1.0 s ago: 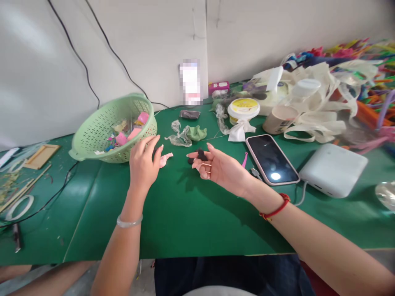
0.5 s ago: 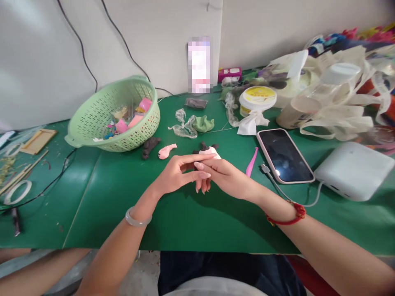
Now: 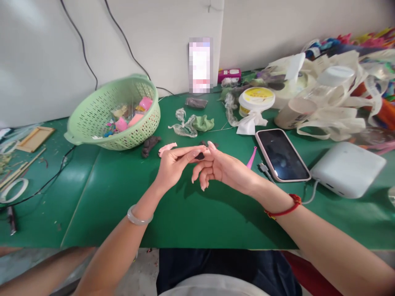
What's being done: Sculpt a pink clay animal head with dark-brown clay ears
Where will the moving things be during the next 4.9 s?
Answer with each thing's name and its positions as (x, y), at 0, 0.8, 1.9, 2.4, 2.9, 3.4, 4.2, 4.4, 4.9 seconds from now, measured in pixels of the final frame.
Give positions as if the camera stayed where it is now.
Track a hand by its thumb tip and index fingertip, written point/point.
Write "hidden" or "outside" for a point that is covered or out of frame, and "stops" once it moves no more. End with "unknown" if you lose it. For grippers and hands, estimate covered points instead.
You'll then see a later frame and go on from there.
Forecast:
small dark-brown clay piece: (200, 155) hidden (219, 136) (216, 140) (212, 143) (199, 155) (202, 153) stops
left hand: (200, 151)/(205, 150) (190, 142)/(191, 140) (148, 139)/(151, 141) (153, 140)/(152, 147) (173, 139)/(171, 136) (198, 150)/(195, 161) (200, 156)/(206, 149) (202, 159)/(206, 153) (203, 158)/(202, 157)
right hand: (206, 141)/(193, 166) (222, 128)/(216, 144) (221, 129)/(225, 142) (221, 130)/(223, 138) (213, 136)/(209, 147) (203, 152)/(194, 148) (203, 149)/(209, 160) (203, 152)/(209, 163) (206, 151)/(205, 161)

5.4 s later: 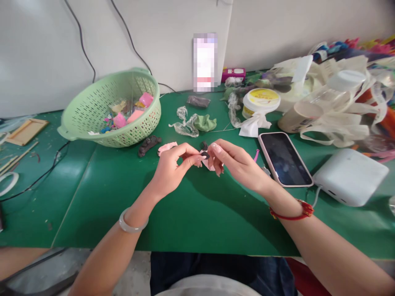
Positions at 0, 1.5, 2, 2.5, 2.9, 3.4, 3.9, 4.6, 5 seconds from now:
pink clay animal head: (209, 162) (214, 159) (207, 155) (200, 146) (201, 146) (202, 148) (202, 148) (200, 146) (201, 149)
small dark-brown clay piece: (204, 155) (218, 148) stops
left hand: (204, 154)/(200, 163) (214, 162)/(204, 149) (206, 158)/(191, 143) (190, 145)/(189, 132) (190, 145)/(188, 132) (193, 147)/(191, 131) stops
right hand: (211, 147)/(211, 163) (217, 144)/(222, 155) (216, 143)/(217, 151) (217, 145)/(218, 153) (218, 145)/(221, 155) (212, 155)/(217, 160) (211, 157)/(211, 160) (218, 143)/(215, 154) (211, 153)/(213, 157)

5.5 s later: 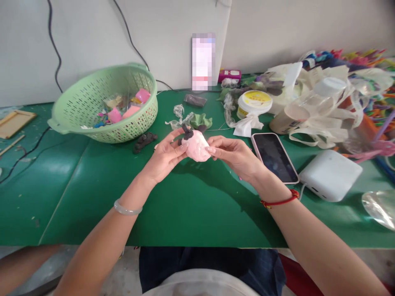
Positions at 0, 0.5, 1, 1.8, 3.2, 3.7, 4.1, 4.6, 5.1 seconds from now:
pink clay animal head: (197, 146) (193, 141) (196, 143) (194, 142) (192, 141) (192, 140) stops
left hand: (189, 145)/(187, 130) (184, 142)/(182, 127) (186, 144)/(185, 128) (185, 142)/(184, 127) (183, 140)/(181, 126) stops
right hand: (208, 149)/(208, 153) (208, 151)/(209, 160) (208, 146)/(210, 153) (212, 138)/(209, 149) (204, 152)/(207, 145) (205, 155)/(210, 146) (209, 151)/(207, 146) (212, 148)/(210, 149) (213, 147)/(207, 147)

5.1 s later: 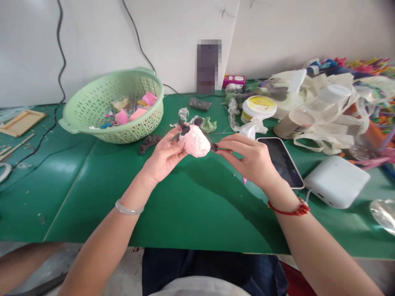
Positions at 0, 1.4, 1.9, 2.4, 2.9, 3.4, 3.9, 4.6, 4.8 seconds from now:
right hand: (219, 150)/(213, 150) (216, 145)/(215, 156) (216, 153)/(211, 147) (221, 151)/(215, 154) (221, 146)/(218, 152) (219, 145)/(217, 158) (217, 143)/(215, 157) (219, 140)/(217, 158) (219, 140)/(214, 155)

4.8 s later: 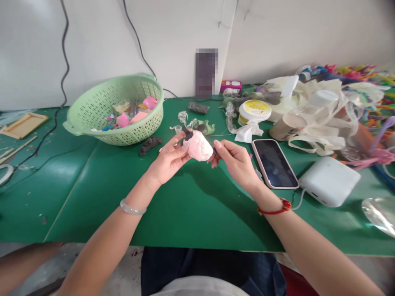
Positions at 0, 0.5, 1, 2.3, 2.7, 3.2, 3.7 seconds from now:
right hand: (216, 141)/(212, 155) (206, 107)/(214, 83) (201, 97)/(204, 75) (196, 87)/(210, 76) (199, 89)/(214, 70) (198, 88)/(212, 75) (194, 87)/(214, 74)

